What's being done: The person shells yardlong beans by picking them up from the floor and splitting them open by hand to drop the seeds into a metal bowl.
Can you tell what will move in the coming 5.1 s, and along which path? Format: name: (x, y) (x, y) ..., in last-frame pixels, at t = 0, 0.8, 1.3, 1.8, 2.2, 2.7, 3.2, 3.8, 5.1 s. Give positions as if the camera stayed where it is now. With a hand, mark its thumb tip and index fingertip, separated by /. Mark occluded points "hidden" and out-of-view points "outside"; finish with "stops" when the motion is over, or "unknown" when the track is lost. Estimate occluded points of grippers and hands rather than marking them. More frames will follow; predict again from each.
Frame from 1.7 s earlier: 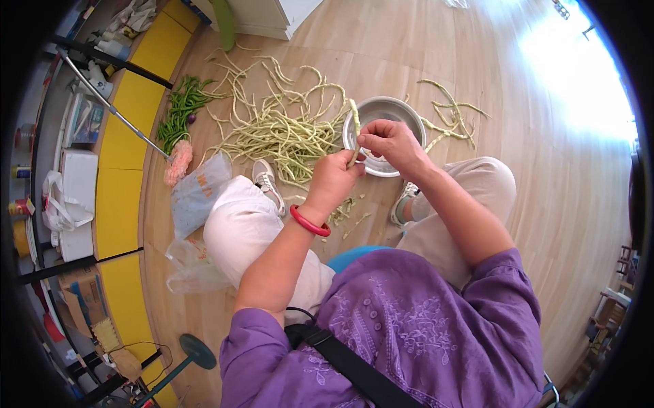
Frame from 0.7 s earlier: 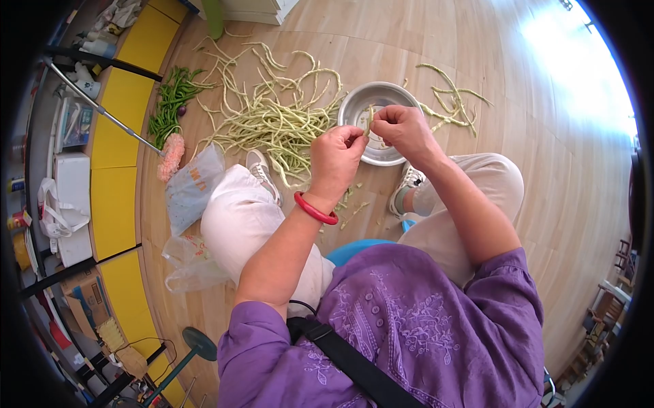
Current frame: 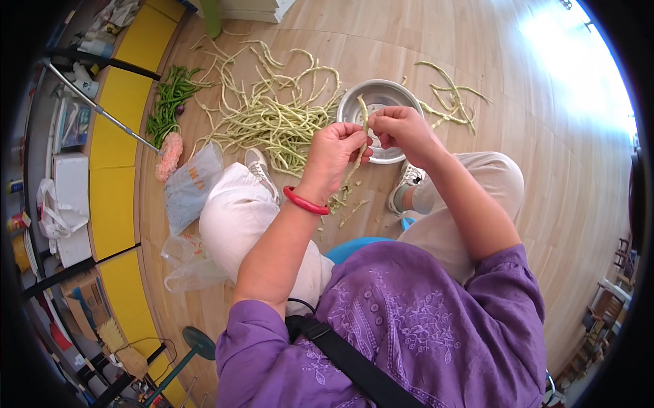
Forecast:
pale green yardlong bean pod: (365, 133) (368, 131) (379, 127) (395, 113) (394, 105) (389, 111) (389, 121) (391, 118) (386, 116)
left hand: (365, 131)/(368, 132) (360, 127)/(369, 134) (378, 118)/(385, 126) (388, 112)/(394, 111) (393, 113)/(396, 117) (389, 119)/(388, 123) (383, 117)/(392, 124) (386, 116)/(395, 120) (380, 116)/(388, 121)
right hand: (374, 121)/(373, 128) (377, 127)/(379, 132) (388, 121)/(389, 126) (407, 100)/(406, 105) (400, 105)/(398, 112) (392, 113)/(392, 121) (397, 112)/(401, 118) (401, 109)/(401, 116) (391, 114)/(395, 122)

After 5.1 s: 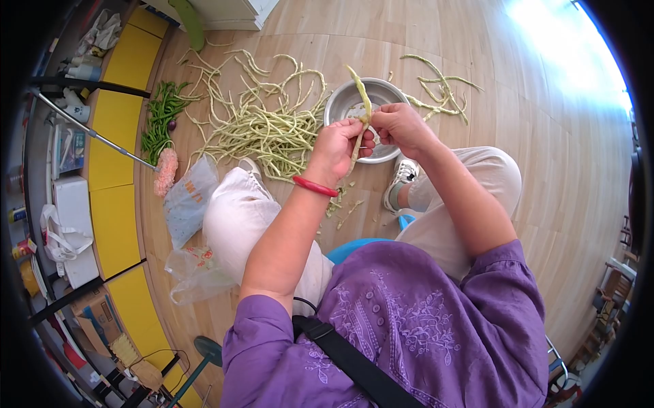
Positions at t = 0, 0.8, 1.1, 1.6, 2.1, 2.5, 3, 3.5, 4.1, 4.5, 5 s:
pale green yardlong bean pod: (365, 119) (381, 100) (372, 100) (376, 105) (381, 105) (380, 101) (370, 106) (369, 107) (374, 108) stops
left hand: (359, 120)/(368, 124) (367, 118)/(375, 122) (369, 116)/(371, 119) (371, 124)/(370, 126) (372, 125)/(374, 127) (374, 122)/(374, 126) (369, 120)/(370, 125) (372, 125)/(370, 130) (368, 122)/(371, 130) (372, 116)/(379, 128) (368, 113)/(374, 117)
right hand: (369, 117)/(374, 124) (389, 96)/(387, 102) (377, 107)/(376, 111) (379, 119)/(379, 123) (376, 121)/(377, 127) (379, 114)/(379, 121) (376, 117)/(376, 124) (377, 124)/(378, 130) (374, 124)/(377, 134) (376, 124)/(377, 133) (383, 113)/(380, 119)

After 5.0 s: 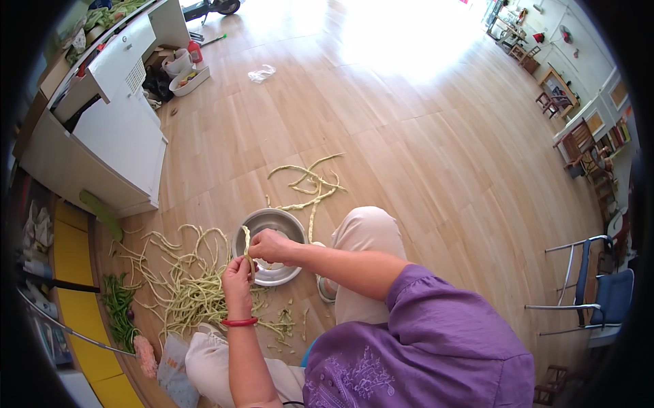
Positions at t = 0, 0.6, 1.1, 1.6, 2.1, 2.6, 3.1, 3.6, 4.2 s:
pale green yardlong bean pod: (247, 250) (245, 252) (239, 242) (236, 254) (238, 262) (243, 268) (245, 267) (239, 255) (240, 256)
left hand: (244, 257)/(251, 257) (250, 257)/(255, 261) (249, 264)/(253, 265) (245, 267)/(248, 270) (242, 264)/(245, 266) (239, 266)/(243, 269) (240, 265)/(245, 264) stops
right hand: (251, 252)/(254, 256) (249, 253)/(253, 256) (247, 242)/(249, 248) (245, 260)/(248, 263) (245, 263)/(249, 267) (245, 265)/(249, 269) (246, 263)/(252, 265) (246, 254)/(250, 257) (248, 258)/(253, 261)

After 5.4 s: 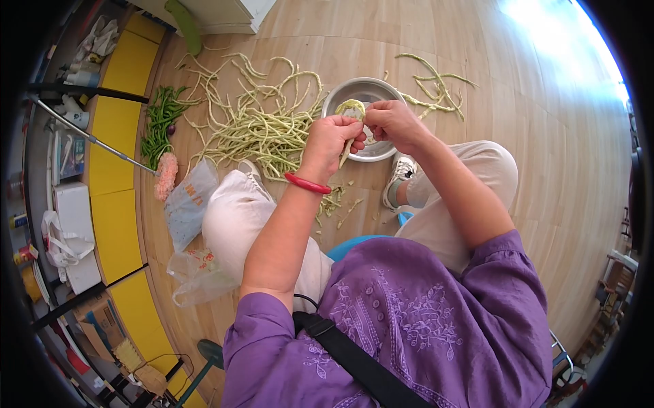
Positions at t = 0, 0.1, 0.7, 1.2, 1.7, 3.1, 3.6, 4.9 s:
pale green yardlong bean pod: (358, 108) (359, 106) (357, 104) (359, 107) (353, 107) (357, 105) (359, 110) (327, 122)
right hand: (365, 116)/(368, 122) (367, 115)/(370, 121) (365, 119)/(367, 125) (363, 122)/(368, 128) (361, 117)/(365, 126) (363, 126)/(368, 135) (362, 129)/(367, 138) (366, 128)/(366, 130)

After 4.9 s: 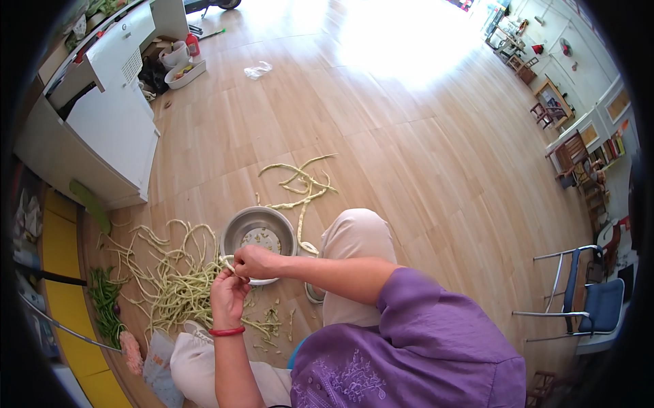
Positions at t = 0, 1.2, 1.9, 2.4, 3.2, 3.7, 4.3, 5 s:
pale green yardlong bean pod: (229, 264) (250, 196) (307, 214) (307, 214) hidden hidden hidden hidden
pale green yardlong bean pod: hidden hidden hidden hidden (211, 325) (223, 336) (230, 323) (226, 332)
left hand: (236, 273)/(236, 266) (225, 260)/(228, 251) (150, 318)/(152, 312) (149, 354)/(154, 347) (184, 339)/(187, 336) (206, 324)/(209, 321) (237, 334)/(239, 331) (217, 330)/(224, 328)
right hand: (239, 269)/(242, 268) (245, 220)/(245, 224) (231, 258)/(230, 258) (232, 317)/(232, 314) (216, 330)/(210, 321) (234, 338)/(228, 330) (225, 313)/(225, 314) (241, 340)/(241, 336)

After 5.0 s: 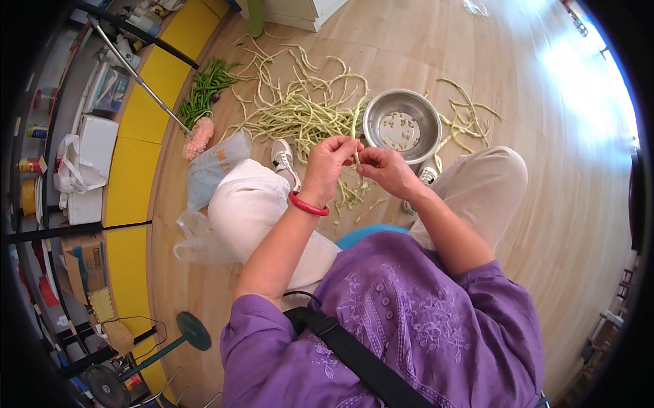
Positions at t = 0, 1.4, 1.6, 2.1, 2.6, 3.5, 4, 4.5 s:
pale green yardlong bean pod: (356, 151) (378, 160) (383, 160) (380, 164) (387, 155) (368, 168) (377, 130) (378, 147)
left hand: (353, 141)/(360, 145) (378, 162)/(375, 164) (381, 159)/(381, 166) (383, 150)/(384, 161) (386, 156)/(384, 157) (364, 138)/(367, 141) (366, 140)/(369, 142) (375, 150)/(376, 156)
right hand: (361, 170)/(362, 168) (383, 164)/(382, 168) (386, 163)/(385, 167) (386, 157)/(384, 161) (388, 149)/(386, 154) (411, 116)/(411, 108) (377, 142)/(371, 145) (380, 150)/(380, 157)

